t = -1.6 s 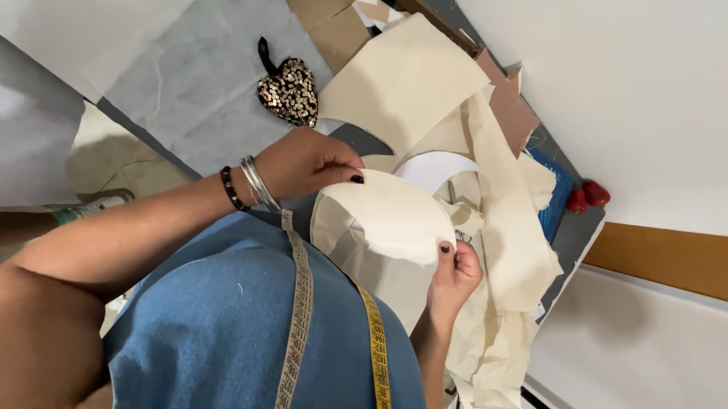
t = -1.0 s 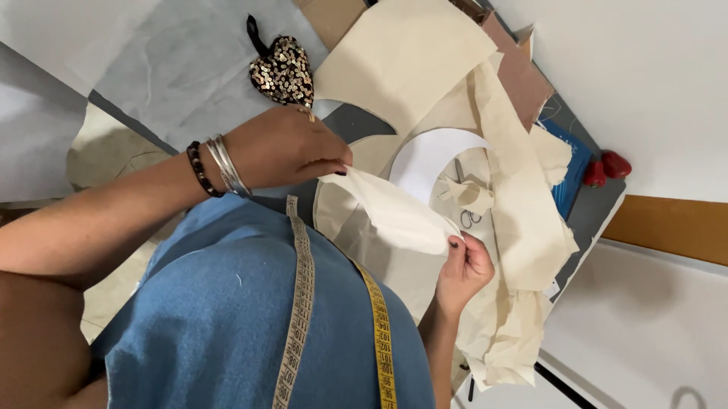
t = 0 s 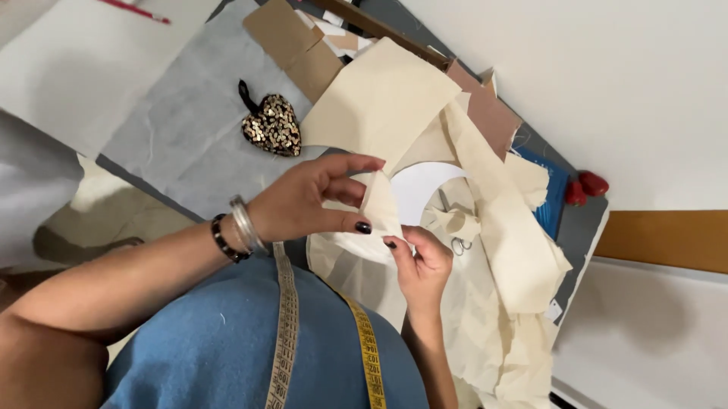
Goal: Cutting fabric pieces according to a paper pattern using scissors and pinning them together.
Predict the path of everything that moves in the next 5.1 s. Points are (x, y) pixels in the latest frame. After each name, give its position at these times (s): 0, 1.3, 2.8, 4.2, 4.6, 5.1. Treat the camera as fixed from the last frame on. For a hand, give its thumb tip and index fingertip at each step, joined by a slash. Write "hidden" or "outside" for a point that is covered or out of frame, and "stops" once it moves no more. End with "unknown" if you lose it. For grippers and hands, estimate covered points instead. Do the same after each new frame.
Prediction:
cream crescent-shaped fabric pieces: (379, 216) (380, 229) (382, 231) (364, 214) (362, 215) (356, 214)
left hand: (363, 231)/(378, 165) (366, 224)/(392, 205) (367, 218)/(394, 181) (361, 190)/(365, 180) (355, 188)/(358, 181) (309, 175)/(313, 172)
right hand: (390, 236)/(393, 236) (444, 328)/(425, 320) (399, 234)/(402, 234) (396, 231)/(396, 229) (380, 241)/(391, 226) (394, 226)/(399, 222)

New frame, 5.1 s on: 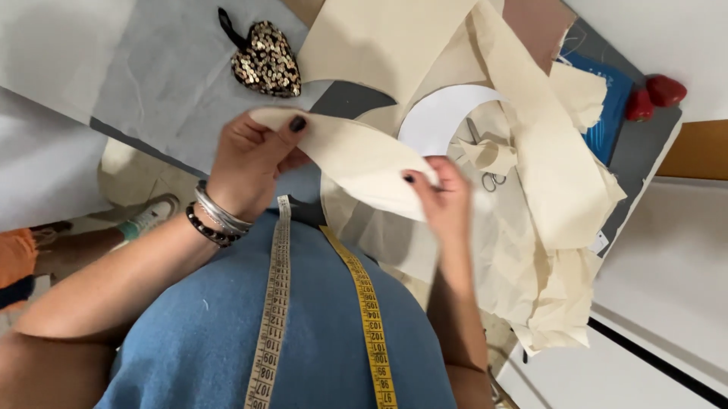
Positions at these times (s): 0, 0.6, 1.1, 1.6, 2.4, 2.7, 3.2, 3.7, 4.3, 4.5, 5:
cream crescent-shaped fabric pieces: (364, 162) (349, 164) (343, 163) (335, 157) (348, 157) (350, 159) (345, 154) (330, 171) (332, 168) stops
left hand: (301, 122)/(307, 118) (275, 142)/(277, 144) (274, 145)/(277, 143) (274, 140)/(280, 142) (275, 141)/(278, 137) (276, 142)/(280, 137) (300, 149)/(300, 151) (300, 154)/(299, 155) (296, 150)/(292, 153) (293, 148)/(296, 147) (290, 142)/(293, 144)
right hand: (411, 172)/(416, 166) (361, 139)/(365, 132) (367, 143)/(369, 137) (364, 146)/(363, 131) (294, 183)/(310, 138) (299, 183)/(311, 140) (309, 162)/(313, 139) (278, 73)/(279, 66) (288, 75)/(285, 71) (294, 73)/(288, 74) (310, 113)/(303, 112)

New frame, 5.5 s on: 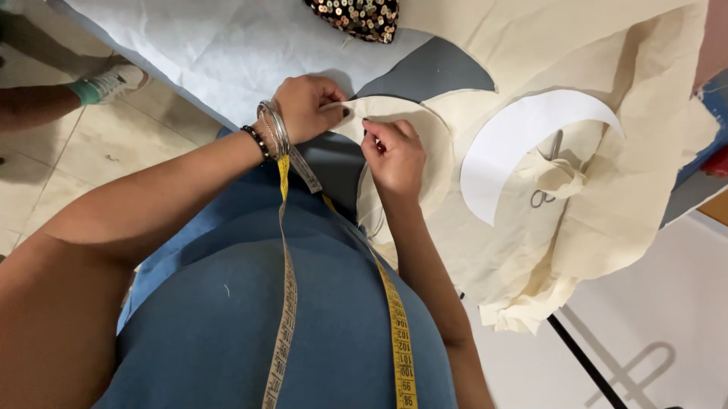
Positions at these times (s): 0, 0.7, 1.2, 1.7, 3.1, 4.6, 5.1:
cream crescent-shaped fabric pieces: (421, 148) (425, 154) (424, 153) (383, 147) (382, 152) (417, 171) (416, 170)
small sewing pin: hidden hidden hidden hidden (406, 130) (388, 137) (394, 132)
left hand: (342, 110)/(345, 109) (348, 121)/(351, 113) (335, 113)/(339, 105) (376, 119)/(360, 110) (384, 118)/(382, 115) (390, 113)/(389, 113) (384, 121)/(388, 115)
right hand: (373, 134)/(366, 121) (369, 126)/(363, 118) (365, 124)/(372, 111) (395, 77)/(396, 64) (417, 132)/(422, 133) (390, 143)/(393, 139) (396, 141)/(397, 137)

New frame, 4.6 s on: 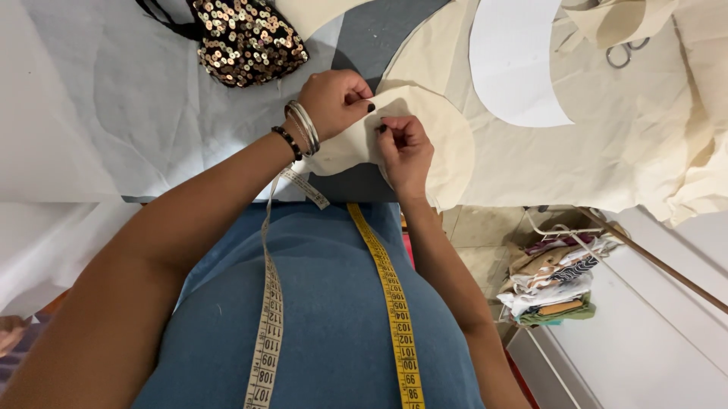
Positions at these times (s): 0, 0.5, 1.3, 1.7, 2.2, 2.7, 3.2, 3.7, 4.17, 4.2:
cream crescent-shaped fabric pieces: (430, 134) (431, 132) (416, 143) (430, 141) (491, 121) (369, 116) (360, 131) (365, 136) (361, 119) (361, 121)
left hand: (368, 103)/(369, 101) (370, 111)/(372, 102) (361, 115)/(376, 110) (417, 136)/(423, 122) (404, 154)/(420, 138) (348, 155)/(347, 143) (326, 118)/(332, 122) (330, 116)/(337, 128) (320, 111)/(323, 108) (318, 109)/(324, 114)
right hand: (385, 129)/(384, 124) (386, 126)/(384, 121) (429, 131)/(440, 116) (439, 147)/(439, 142) (553, 122)/(575, 109) (395, 0)/outside (253, 75)/(237, 65) (247, 64)/(244, 59) (407, 64)/(402, 64) (404, 65)/(399, 65)

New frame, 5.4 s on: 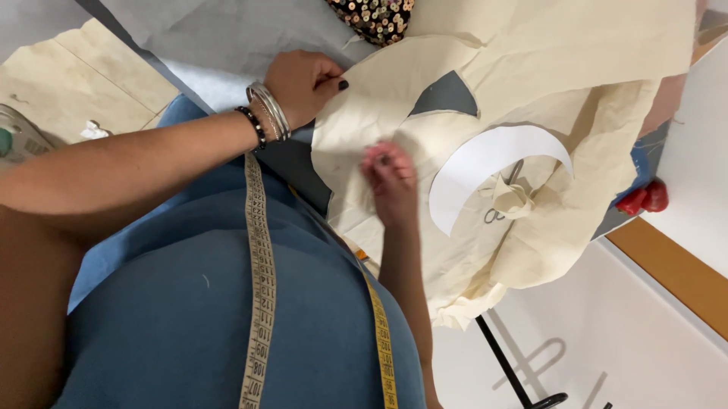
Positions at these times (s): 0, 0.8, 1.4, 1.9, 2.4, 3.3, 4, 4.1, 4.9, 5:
cream crescent-shaped fabric pieces: (362, 127) (359, 123) (358, 123) (356, 121) (346, 125) (346, 130) (339, 114) (341, 115) (370, 159) (366, 186)
small sewing pin: hidden (366, 170) (370, 161) (373, 160) (368, 90) (363, 94) (340, 79) (340, 87) (343, 154) (336, 194)
left hand: (345, 78)/(342, 85) (343, 70)/(338, 79) (352, 75)/(347, 72) (355, 74)/(354, 69) (351, 83)/(352, 72) (349, 93)/(353, 90) (314, 78)/(330, 63) (340, 77)/(345, 59) (359, 146)/(382, 99) (340, 175)/(359, 118)
right hand: (383, 158)/(381, 145) (378, 183)/(370, 168) (372, 176)/(370, 168) (378, 162)/(377, 156) (383, 100)/(371, 88) (372, 96)/(372, 95) (399, 87)/(426, 73) (398, 80)/(424, 67) (394, 215)/(398, 205) (421, 235)/(424, 222)

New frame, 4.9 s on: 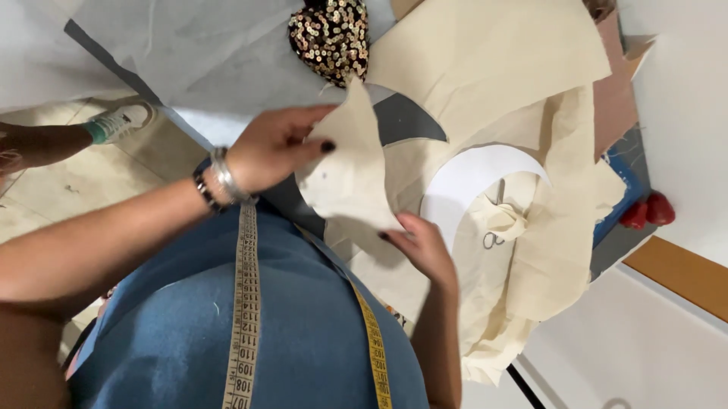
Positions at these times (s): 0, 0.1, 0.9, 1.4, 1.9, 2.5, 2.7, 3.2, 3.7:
cream crescent-shaped fabric pieces: (347, 176) (346, 199) (325, 174) (324, 174) (314, 175) (310, 177) (308, 175) (308, 177) (324, 181)
small sewing pin: (324, 175) (321, 210) (305, 178) (305, 178) (305, 178) (305, 178) (305, 178) (305, 178) (312, 175)
left hand: (327, 153)/(341, 115) (316, 181)/(327, 134) (285, 150)/(289, 127) (290, 143)/(285, 107) (292, 147)/(289, 132) (292, 150)/(289, 144) (289, 154)/(290, 150) (284, 155)/(289, 149) (313, 137)/(311, 140)
right hand: (382, 235)/(386, 226) (409, 249)/(410, 237) (354, 51)/(344, 39) (375, 60)/(374, 57) (311, 143)/(311, 141) (305, 146)/(301, 141) (307, 143)/(304, 139) (309, 144)/(306, 136) (325, 163)/(343, 129)

